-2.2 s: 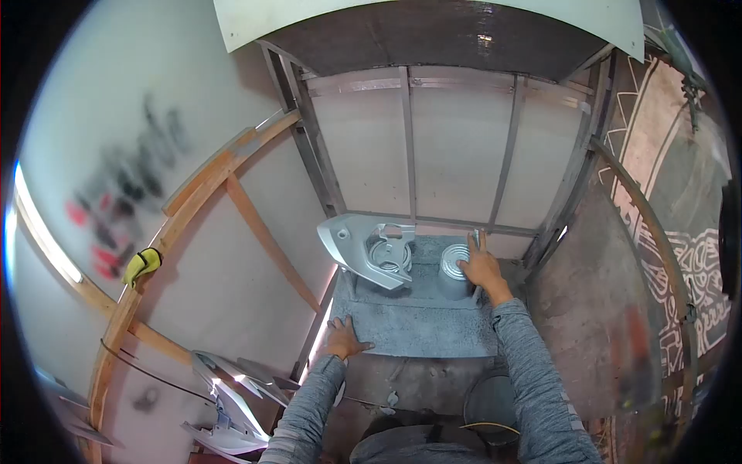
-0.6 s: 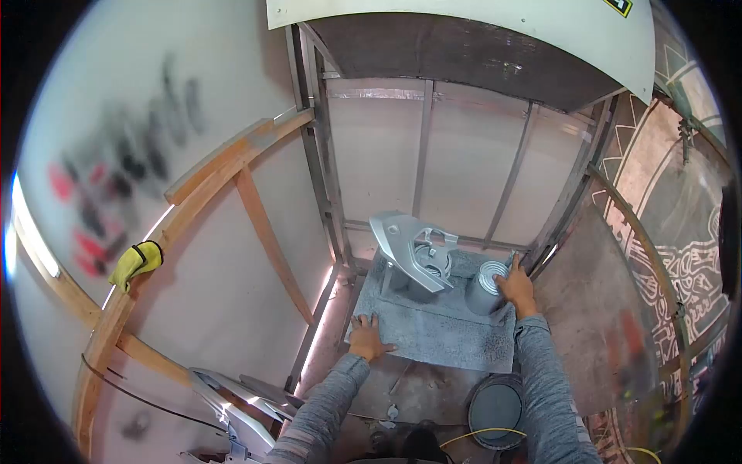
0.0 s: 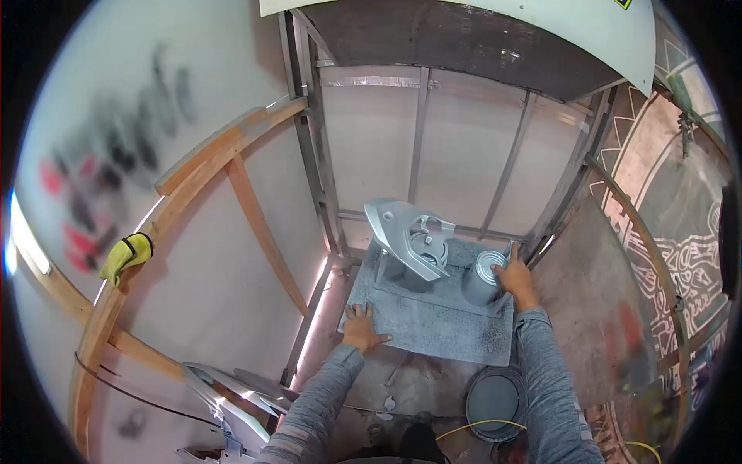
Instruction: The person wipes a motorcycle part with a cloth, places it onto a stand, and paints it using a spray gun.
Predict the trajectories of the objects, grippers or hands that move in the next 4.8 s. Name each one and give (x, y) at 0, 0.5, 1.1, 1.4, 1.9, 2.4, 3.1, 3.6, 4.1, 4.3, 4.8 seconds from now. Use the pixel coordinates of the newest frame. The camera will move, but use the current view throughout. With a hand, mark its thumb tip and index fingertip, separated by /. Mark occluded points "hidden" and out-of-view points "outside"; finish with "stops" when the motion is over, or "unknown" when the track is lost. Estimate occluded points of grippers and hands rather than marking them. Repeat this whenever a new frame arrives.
left hand: (391, 341)/(366, 302) (384, 332)/(365, 293) (382, 329)/(366, 290) (379, 325)/(367, 289) (370, 306)/(375, 293) (423, 323)/(416, 323) (429, 325)/(412, 316) (432, 332)/(414, 314) (430, 338)/(420, 309) (432, 343)/(422, 316) (431, 346)/(422, 317)
right hand: (494, 269)/(519, 241) (495, 274)/(522, 248) (494, 276)/(523, 251) (490, 278)/(520, 254) (468, 293)/(488, 276) (468, 301)/(484, 279) (473, 296)/(485, 276) stops

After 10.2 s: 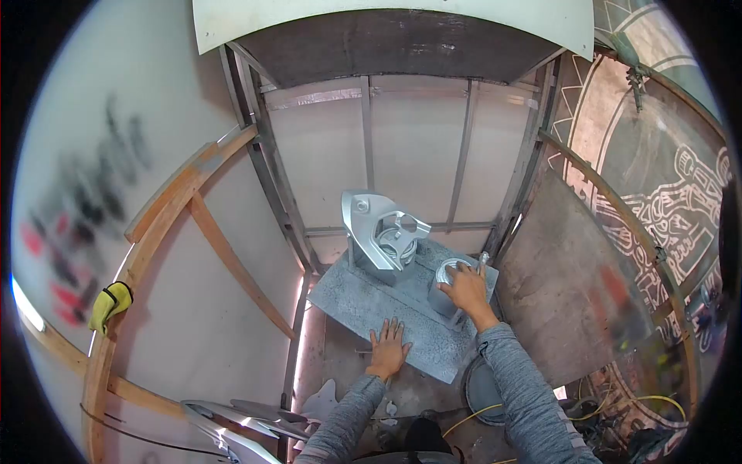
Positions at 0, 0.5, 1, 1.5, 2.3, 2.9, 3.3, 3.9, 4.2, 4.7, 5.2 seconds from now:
metal spray gun with yellow hose: hidden hidden hidden hidden (608, 437) (578, 447) (583, 425) (543, 341) (513, 294) (552, 271) (515, 303)
right hand: (438, 287)/(448, 268) (441, 285)/(454, 255) (440, 287)/(450, 268) (454, 295)/(477, 268) (582, 445)/(597, 436) (568, 455)/(571, 454) (566, 439)/(566, 439) (530, 360)/(534, 341) (505, 316)/(504, 287) (550, 285)/(549, 263) (508, 316)/(503, 297)

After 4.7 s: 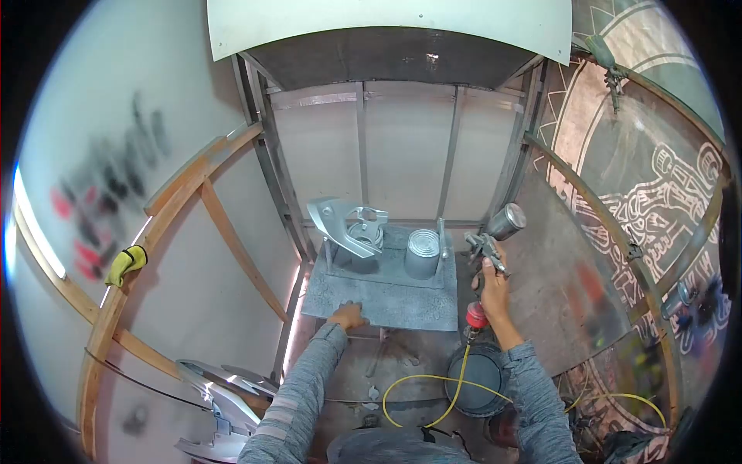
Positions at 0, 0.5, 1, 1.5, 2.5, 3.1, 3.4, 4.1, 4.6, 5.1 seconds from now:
metal spray gun with yellow hose: (492, 247) (461, 275) (459, 294) (468, 277) (427, 326) (470, 320) (467, 329) (490, 336) (423, 371) (496, 335)
left hand: (368, 323)/(361, 307) (365, 344)/(354, 318) (363, 369)/(357, 338) (360, 365)/(351, 336) (395, 390)/(398, 363) (378, 364)/(374, 339) (342, 366)/(338, 338) (363, 381)/(364, 353) (390, 386)/(398, 360) (393, 369)/(397, 342)
right hand: (488, 259)/(490, 241) (455, 287)/(454, 272) (453, 294)/(448, 286) (461, 281)/(458, 268) (412, 339)/(413, 321) (463, 329)/(466, 313) (459, 335)/(464, 319) (480, 342)/(482, 332) (415, 379)/(422, 361) (485, 343)/(496, 329)

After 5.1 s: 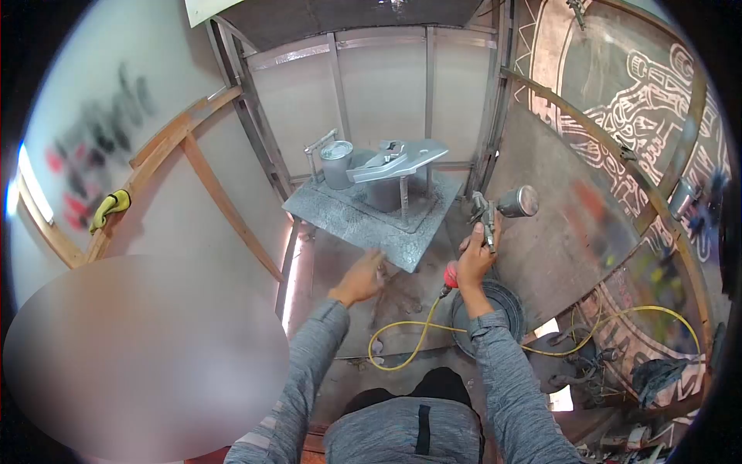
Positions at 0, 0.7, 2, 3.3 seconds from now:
gray paint-covered swivel stand: (373, 209) (374, 207) (373, 204) (377, 191)
metal spray gun with yellow hose: (489, 217) (458, 212) (446, 206) (460, 96)
left hand: (382, 285)/(384, 253) (344, 269)/(336, 236) (373, 288)/(373, 253) (370, 273)/(366, 252)
right hand: (478, 226)/(488, 212) (443, 224)/(449, 206) (438, 207)/(442, 199) (455, 102)/(453, 96)

